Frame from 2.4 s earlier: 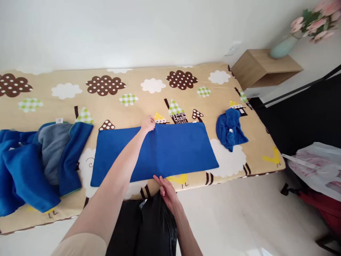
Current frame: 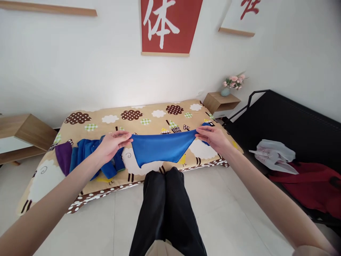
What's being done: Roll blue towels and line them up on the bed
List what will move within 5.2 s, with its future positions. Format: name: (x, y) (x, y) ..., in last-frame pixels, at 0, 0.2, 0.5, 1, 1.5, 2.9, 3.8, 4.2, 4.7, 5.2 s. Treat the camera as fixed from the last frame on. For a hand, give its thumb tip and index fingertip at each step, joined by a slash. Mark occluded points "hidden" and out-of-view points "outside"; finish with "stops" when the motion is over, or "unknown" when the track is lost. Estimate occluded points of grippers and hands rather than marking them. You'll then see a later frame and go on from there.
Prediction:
blue towel: (161, 149) (161, 148) (158, 126) (154, 146) (154, 150) (154, 152) (154, 149) stops
left hand: (132, 135)/(128, 134) (137, 133)/(134, 131) (138, 116)/(133, 114) (142, 161)/(139, 161) (143, 165)/(140, 168) (138, 137)/(137, 137) (140, 134)/(140, 132) (146, 139)/(142, 135) (138, 179)/(137, 172) unknown
right hand: (195, 130)/(198, 129) (187, 127)/(190, 127) (181, 112)/(184, 112) (170, 154)/(172, 154) (170, 161)/(174, 159) (163, 133)/(163, 134) (163, 133)/(163, 130) (159, 136)/(160, 132) (174, 162)/(174, 158) (183, 187)/(187, 177)

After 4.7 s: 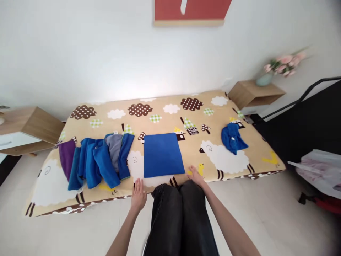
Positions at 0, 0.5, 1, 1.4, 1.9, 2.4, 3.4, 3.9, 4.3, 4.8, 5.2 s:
right hand: (188, 172)/(188, 166) (202, 222)/(208, 204) (189, 207)/(193, 195) (192, 195)/(194, 191) (193, 182)/(195, 176) (188, 168)/(189, 165) unknown

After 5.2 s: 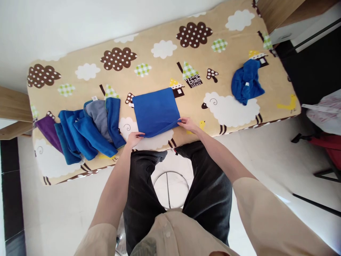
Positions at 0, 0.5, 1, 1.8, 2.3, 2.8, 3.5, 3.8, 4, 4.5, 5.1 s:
blue towel: (157, 113) (157, 112) (157, 112) (157, 114) (157, 114) (157, 114) (158, 113) (157, 113) (157, 112) (157, 112) (159, 121)
left hand: (143, 138)/(145, 135) (143, 130)/(142, 129) (145, 136)/(144, 131) (143, 130)/(142, 132) (141, 131)/(140, 133) (140, 131)/(140, 133) (139, 131)/(138, 130) (148, 136)/(149, 129) (146, 138)/(149, 127) (142, 135)/(148, 127) (143, 138)/(144, 134)
right hand: (177, 123)/(176, 122) (178, 122)/(176, 121) (177, 127)/(176, 123) (177, 122)/(176, 122) (177, 122)/(179, 123) (178, 121)/(181, 123) (180, 120)/(179, 116) (174, 130)/(169, 124) (177, 129)/(170, 123) (180, 124)/(171, 122) (181, 128)/(179, 126)

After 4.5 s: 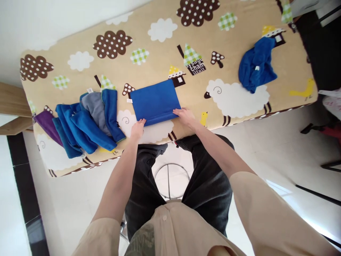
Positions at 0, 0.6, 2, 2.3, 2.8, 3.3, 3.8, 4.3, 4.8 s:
blue towel: (156, 103) (158, 113) (160, 115) (160, 115) (159, 115) stops
left hand: (141, 128)/(147, 120) (142, 131)/(143, 127) (140, 130)/(140, 129) (135, 129)/(136, 128) (149, 131)/(148, 124) (145, 133)/(148, 124) (148, 134)/(152, 121) (142, 133)/(149, 121) (141, 130)/(145, 126)
right hand: (180, 116)/(171, 113) (182, 120)/(179, 118) (180, 118)/(185, 119) (181, 117)/(185, 116) (180, 120)/(176, 118) (180, 125)/(172, 117) (183, 122)/(174, 117) stops

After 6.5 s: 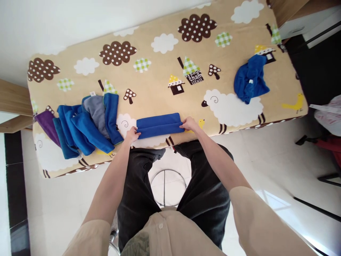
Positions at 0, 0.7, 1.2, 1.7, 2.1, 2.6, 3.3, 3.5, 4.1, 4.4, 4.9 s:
blue towel: (159, 126) (159, 125) (158, 125) (158, 121) (159, 125) (160, 126) (157, 127) (157, 129) (149, 119) (132, 120) (127, 127)
left hand: (140, 133)/(138, 130) (140, 135)/(144, 133) (140, 137)/(145, 130) (138, 129)/(139, 124) (138, 128)/(137, 126) (140, 128)/(138, 127) (144, 132)/(140, 133) (144, 134)/(140, 133) (129, 119)/(127, 116) (106, 120)/(101, 110) (105, 134)/(100, 123)
right hand: (179, 128)/(182, 127) (179, 127)/(174, 127) (179, 131)/(172, 125) (178, 122)/(176, 118) (178, 121)/(178, 118) (177, 121)/(179, 118) (177, 124)/(172, 121) (176, 125)/(172, 121) (167, 127)/(164, 124) (138, 137)/(135, 133) (119, 142)/(122, 138)

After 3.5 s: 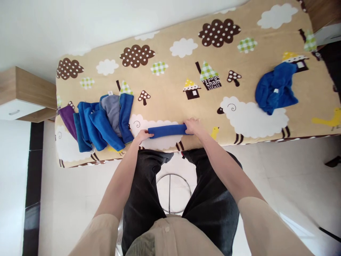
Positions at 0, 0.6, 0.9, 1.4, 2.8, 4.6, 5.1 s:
blue towel: (167, 131) (160, 121) (144, 120) (139, 127) (136, 126) (126, 117) (126, 117)
blue towel: (275, 88) (275, 88) (275, 88) (275, 88) (275, 88) (278, 81) (212, 147)
left hand: (155, 135)/(151, 134) (143, 119)/(141, 116) (124, 119)/(120, 109) (121, 132)/(117, 121) (120, 130)/(102, 113) unknown
right hand: (189, 129)/(184, 125) (179, 130)/(176, 128) (149, 138)/(147, 133) (130, 141)/(133, 137) unknown

